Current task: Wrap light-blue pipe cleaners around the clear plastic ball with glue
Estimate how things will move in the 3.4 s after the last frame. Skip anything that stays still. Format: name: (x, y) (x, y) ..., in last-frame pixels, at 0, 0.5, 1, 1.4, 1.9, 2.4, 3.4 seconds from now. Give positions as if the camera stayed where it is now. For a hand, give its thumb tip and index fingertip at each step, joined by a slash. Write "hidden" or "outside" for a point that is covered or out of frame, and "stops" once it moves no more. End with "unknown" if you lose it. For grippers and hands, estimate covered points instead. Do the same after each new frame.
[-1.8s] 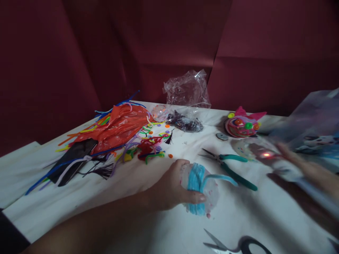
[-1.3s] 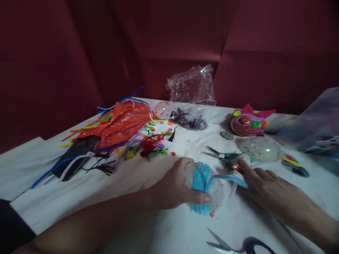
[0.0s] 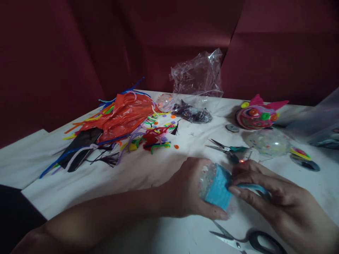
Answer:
clear plastic ball: (217, 189) (219, 193) (219, 196) (218, 196) (219, 197) (222, 201) (220, 197)
light-blue pipe cleaner: (229, 187) (231, 189) (227, 198) (226, 203) (227, 199) stops
left hand: (228, 224)/(216, 174) (235, 216)/(217, 173) (230, 226)/(216, 178) (228, 227)/(213, 176) (228, 228)/(215, 176) (232, 235)/(219, 177) (235, 228)/(217, 172)
right hand: (235, 185)/(231, 192) (233, 185)/(233, 192) (228, 199)/(229, 202) (225, 190)/(231, 190) (236, 197)/(232, 204) (230, 195)/(233, 203) (228, 197)/(227, 202)

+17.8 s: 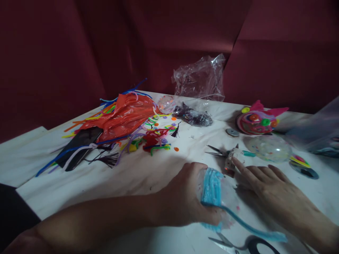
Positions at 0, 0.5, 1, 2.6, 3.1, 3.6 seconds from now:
clear plastic ball: (217, 199) (222, 203) (223, 209) (226, 220) (228, 222) (225, 220)
light-blue pipe cleaner: (222, 207) (228, 217) (230, 222) (234, 221) (236, 221) (233, 217)
left hand: (226, 224)/(211, 174) (232, 237)/(220, 177) (232, 247)/(224, 178) (236, 244)/(227, 196) (235, 245)/(226, 198) (239, 253)/(224, 191)
right hand: (238, 179)/(229, 161) (230, 187)/(231, 177) (238, 206)/(243, 200) unknown

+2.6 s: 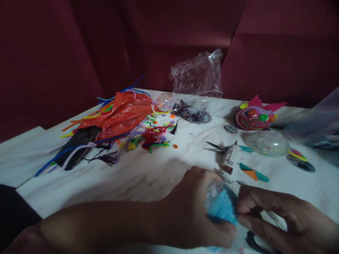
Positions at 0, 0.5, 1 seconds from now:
left hand: (232, 235)/(224, 190) (232, 237)/(223, 192) (235, 244)/(222, 186)

